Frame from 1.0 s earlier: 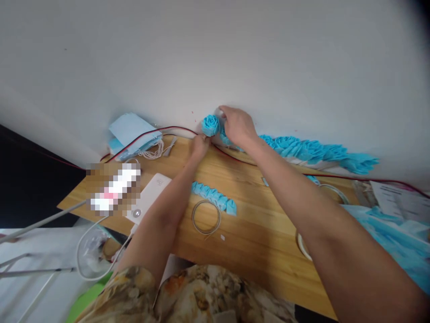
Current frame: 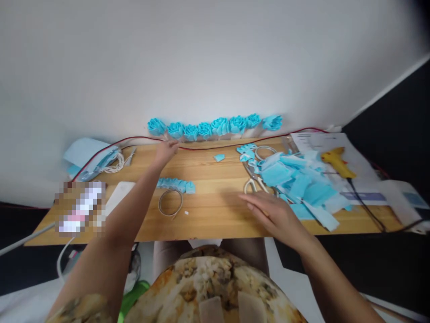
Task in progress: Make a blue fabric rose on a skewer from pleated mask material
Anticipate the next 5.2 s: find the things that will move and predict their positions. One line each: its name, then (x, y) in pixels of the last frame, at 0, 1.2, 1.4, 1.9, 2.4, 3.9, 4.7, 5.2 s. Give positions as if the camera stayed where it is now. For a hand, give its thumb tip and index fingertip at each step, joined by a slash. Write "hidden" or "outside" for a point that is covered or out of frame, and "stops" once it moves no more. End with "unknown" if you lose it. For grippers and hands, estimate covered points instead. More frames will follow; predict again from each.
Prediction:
left hand: (179, 145)/(181, 145) (158, 202)/(160, 199) (159, 200)/(162, 199) (158, 200)/(159, 199) (157, 201)/(159, 200) stops
right hand: (252, 203)/(237, 197) (268, 128)/(261, 119) (266, 128)/(262, 116) (266, 127)/(267, 111) (251, 126)/(245, 117) (233, 129)/(228, 120) (224, 132)/(219, 126) (202, 136)/(198, 126)

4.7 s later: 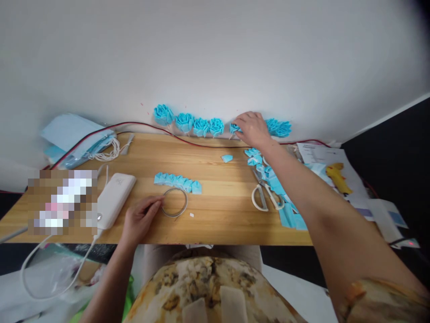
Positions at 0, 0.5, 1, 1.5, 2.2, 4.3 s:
blue fabric rose on skewer: (200, 127) (200, 127) (200, 127) (200, 127) (202, 127) (213, 121)
blue fabric rose on skewer: (216, 127) (215, 128) (220, 128) (219, 127) (219, 128) (229, 121)
left hand: (160, 201)/(163, 200) (161, 200)/(163, 200) (160, 201)/(164, 202) (191, 154)/(197, 150) (197, 135)/(199, 137) unknown
right hand: (236, 132)/(231, 125) (212, 133)/(209, 121) (221, 132)/(217, 126) (222, 140)/(222, 144) (218, 137)/(220, 140) (212, 132)/(214, 136)

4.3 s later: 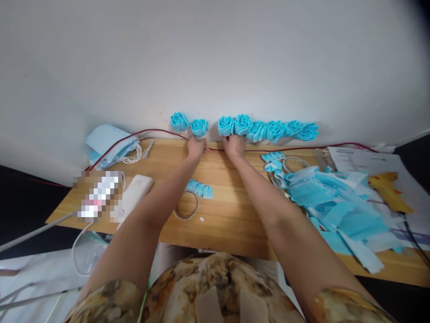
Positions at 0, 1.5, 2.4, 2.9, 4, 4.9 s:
right hand: (226, 137)/(228, 140) (239, 152)/(233, 148) (246, 145)/(242, 132) (248, 146)/(248, 131) (234, 201)/(225, 197) (256, 206)/(248, 204)

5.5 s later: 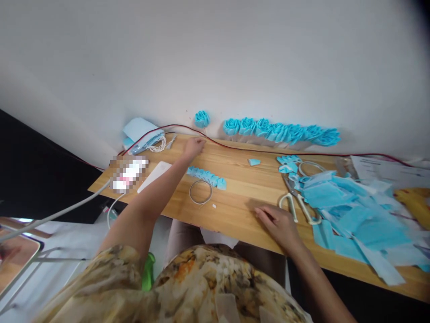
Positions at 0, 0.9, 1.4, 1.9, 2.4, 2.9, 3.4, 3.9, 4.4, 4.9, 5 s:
blue fabric rose on skewer: (202, 118) (203, 119) (200, 102) (218, 125) (205, 114) (211, 119) (212, 123) stops
left hand: (204, 142)/(206, 145) (206, 129)/(205, 133) (204, 116)/(207, 118) (210, 132)/(217, 130) (209, 125)/(210, 126) (214, 129)/(215, 131) (214, 132)/(215, 134) stops
right hand: (256, 209)/(255, 215) (258, 207)/(256, 213) (257, 206)/(255, 212) (257, 206)/(255, 212) (257, 206)/(255, 212) (257, 207)/(256, 214) (257, 206)/(255, 211) (227, 116)/(219, 112) (225, 118)/(216, 117) (219, 127)/(215, 114) (219, 127)/(215, 115)

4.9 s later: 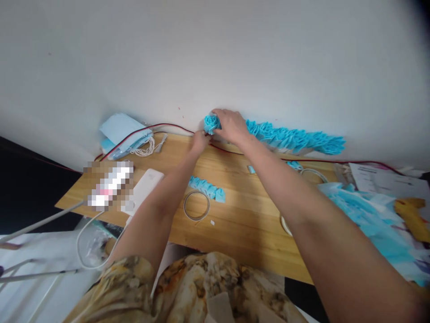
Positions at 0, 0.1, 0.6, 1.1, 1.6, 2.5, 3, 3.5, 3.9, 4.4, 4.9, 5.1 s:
left hand: (212, 136)/(212, 139) (211, 136)/(212, 139) (204, 136)/(211, 130) (243, 166)/(247, 164) (188, 214)/(189, 210) (187, 213)/(188, 208) (187, 213)/(188, 209) (186, 214)/(188, 209) (186, 214)/(188, 210) (187, 214)/(189, 210) stops
right hand: (216, 129)/(212, 113) (216, 130)/(212, 114) (259, 183)/(250, 169) (346, 187)/(342, 168) (319, 150)/(327, 135) (309, 148)/(311, 131) (313, 147)/(316, 134) (295, 145)/(295, 133) (295, 149)/(297, 131) (273, 141)/(276, 129) (267, 142)/(268, 125) (264, 139)/(260, 129)

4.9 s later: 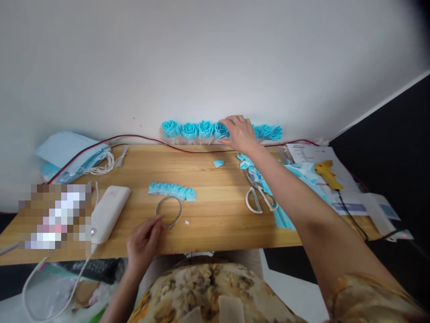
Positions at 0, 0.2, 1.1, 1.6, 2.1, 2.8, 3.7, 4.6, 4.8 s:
blue fabric rose on skewer: (189, 131) (189, 131) (189, 131) (190, 132) (202, 131) (199, 133) stops
strip of folded blue petals: (173, 190) (173, 190) (173, 190) (173, 190) (173, 190) (173, 190) (174, 190) (182, 182) (182, 182)
left hand: (160, 221)/(164, 218) (159, 221)/(164, 218) (159, 222)/(165, 218) (159, 222)/(165, 218) (159, 223)/(165, 218) (157, 223)/(163, 218) (152, 179)/(155, 181) (170, 212)/(172, 211) (171, 221)/(171, 222)
right hand: (222, 138)/(220, 123) (219, 136)/(215, 127) (204, 136)/(201, 127) (192, 138)/(186, 129) (197, 138)/(196, 135) (235, 191)/(231, 190) (192, 186)/(190, 188) (192, 221)/(189, 221) (185, 224)/(187, 224)

